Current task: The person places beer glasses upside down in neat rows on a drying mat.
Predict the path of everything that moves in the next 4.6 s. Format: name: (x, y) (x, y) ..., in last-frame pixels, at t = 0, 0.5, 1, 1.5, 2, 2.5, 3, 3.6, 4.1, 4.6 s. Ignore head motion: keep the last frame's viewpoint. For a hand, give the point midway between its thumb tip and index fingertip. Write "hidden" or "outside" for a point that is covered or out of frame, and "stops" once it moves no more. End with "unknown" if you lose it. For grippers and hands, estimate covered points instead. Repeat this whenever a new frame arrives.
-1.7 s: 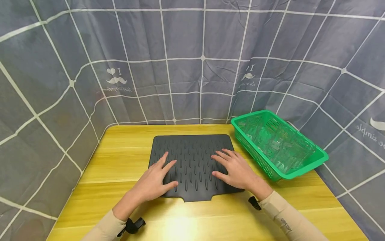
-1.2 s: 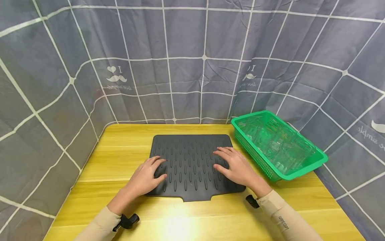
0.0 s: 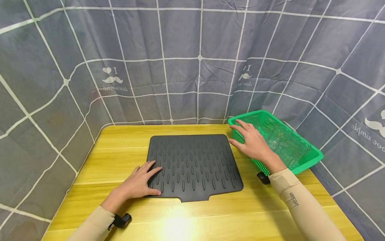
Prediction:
clear glass beer mug: (249, 129) (249, 129) (249, 129) (249, 129) (249, 129) (249, 129) (249, 128) (248, 125) (248, 121) (248, 121)
right hand: (228, 134) (235, 118) (242, 112) (245, 113) (245, 117) (245, 120) (246, 120) (249, 114) (251, 111) (252, 108)

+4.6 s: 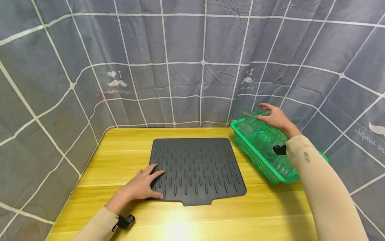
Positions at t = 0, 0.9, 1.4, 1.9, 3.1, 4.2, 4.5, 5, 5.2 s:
clear glass beer mug: (251, 124) (241, 119) (233, 126) (226, 131) (212, 143) (199, 150) (198, 151) (195, 150) (194, 150)
right hand: (255, 111) (247, 107) (242, 114) (238, 121) (225, 135) (213, 143) (210, 144) (208, 144) (207, 145)

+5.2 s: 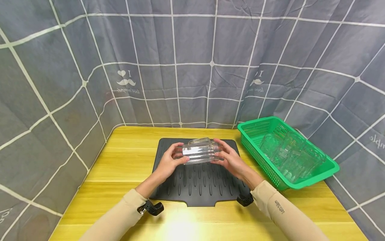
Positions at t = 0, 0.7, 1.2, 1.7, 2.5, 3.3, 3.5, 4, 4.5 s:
clear glass beer mug: (200, 151) (190, 154) (180, 150) (174, 145) (170, 140) (166, 137) (167, 137) (169, 137) (170, 138)
left hand: (185, 151) (176, 149) (169, 143) (164, 136) (165, 130) (166, 127) (167, 127) (169, 127) (171, 128)
right hand: (212, 146) (219, 140) (229, 133) (239, 133) (254, 134) (261, 135) (262, 135) (264, 136) (262, 139)

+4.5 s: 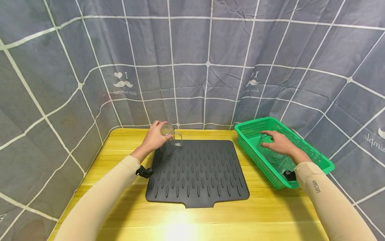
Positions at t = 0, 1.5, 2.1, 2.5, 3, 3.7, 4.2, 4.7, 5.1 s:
clear glass beer mug: (265, 144) (264, 141) (264, 137) (262, 134) (258, 131) (248, 131) (241, 134) (232, 138) (227, 141)
left hand: (168, 129) (170, 129) (169, 130) (170, 131) (169, 133) (171, 136) (176, 138) (180, 141) (183, 142)
right hand: (259, 138) (261, 131) (264, 127) (264, 123) (261, 119) (252, 120) (246, 123) (238, 128) (234, 129)

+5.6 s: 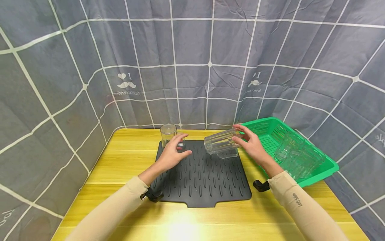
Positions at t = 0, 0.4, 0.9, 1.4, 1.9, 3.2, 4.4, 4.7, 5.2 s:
clear glass beer mug: (221, 143) (217, 144) (212, 146) (209, 147) (208, 148) (204, 144) (196, 140) stops
left hand: (189, 143) (192, 144) (195, 144) (197, 146) (196, 147) (195, 137) (194, 130) stops
right hand: (231, 131) (228, 133) (223, 135) (220, 136) (220, 137) (225, 134) (246, 125) (253, 122) (263, 119)

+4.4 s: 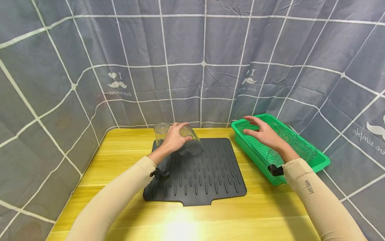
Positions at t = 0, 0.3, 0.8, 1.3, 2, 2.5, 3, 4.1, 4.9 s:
clear glass beer mug: (280, 145) (280, 145) (280, 145) (280, 145) (280, 145) (280, 145) (280, 145) (280, 143) (275, 136)
right hand: (241, 124) (248, 121) (257, 116) (264, 113) (276, 115) (279, 121) (280, 126) (277, 132) (274, 122)

